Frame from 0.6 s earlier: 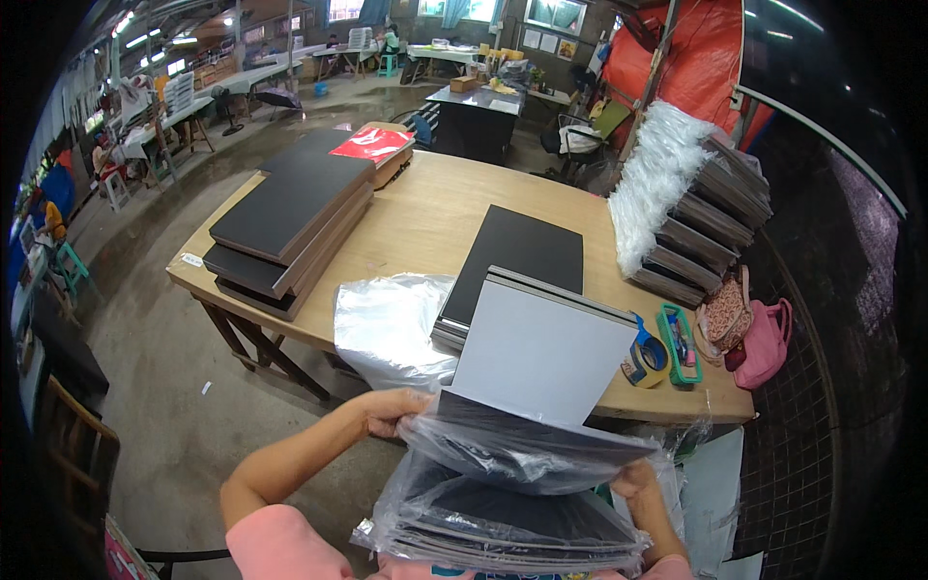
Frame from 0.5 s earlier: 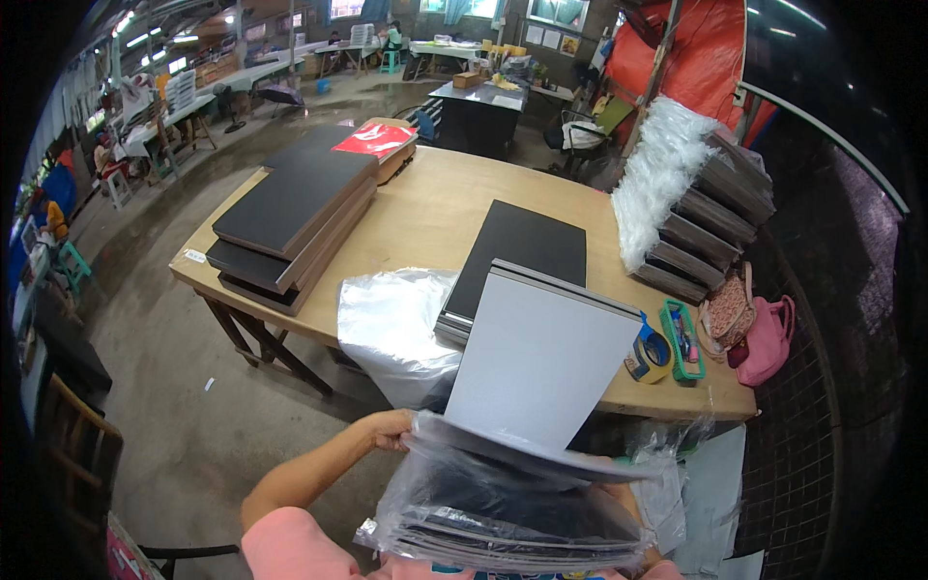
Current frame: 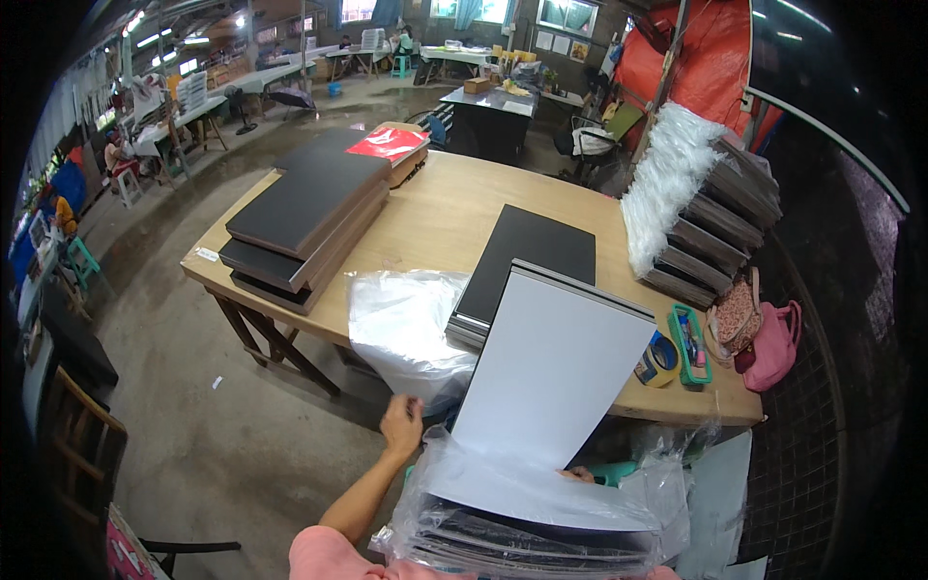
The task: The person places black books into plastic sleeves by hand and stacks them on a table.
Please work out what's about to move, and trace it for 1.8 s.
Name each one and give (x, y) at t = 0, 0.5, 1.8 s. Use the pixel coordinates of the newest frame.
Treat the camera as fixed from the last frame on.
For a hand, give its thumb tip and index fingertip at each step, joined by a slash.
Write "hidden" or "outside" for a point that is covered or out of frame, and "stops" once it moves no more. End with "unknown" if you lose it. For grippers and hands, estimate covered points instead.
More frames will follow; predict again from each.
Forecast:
clear plastic sleeve: (407, 331) (404, 324) (399, 391)
left hand: (422, 405)/(416, 405) (373, 271)/(364, 264) (338, 371)/(377, 383)
right hand: (563, 476)/(566, 477) (462, 322)/(460, 299) (484, 418)/(486, 419)

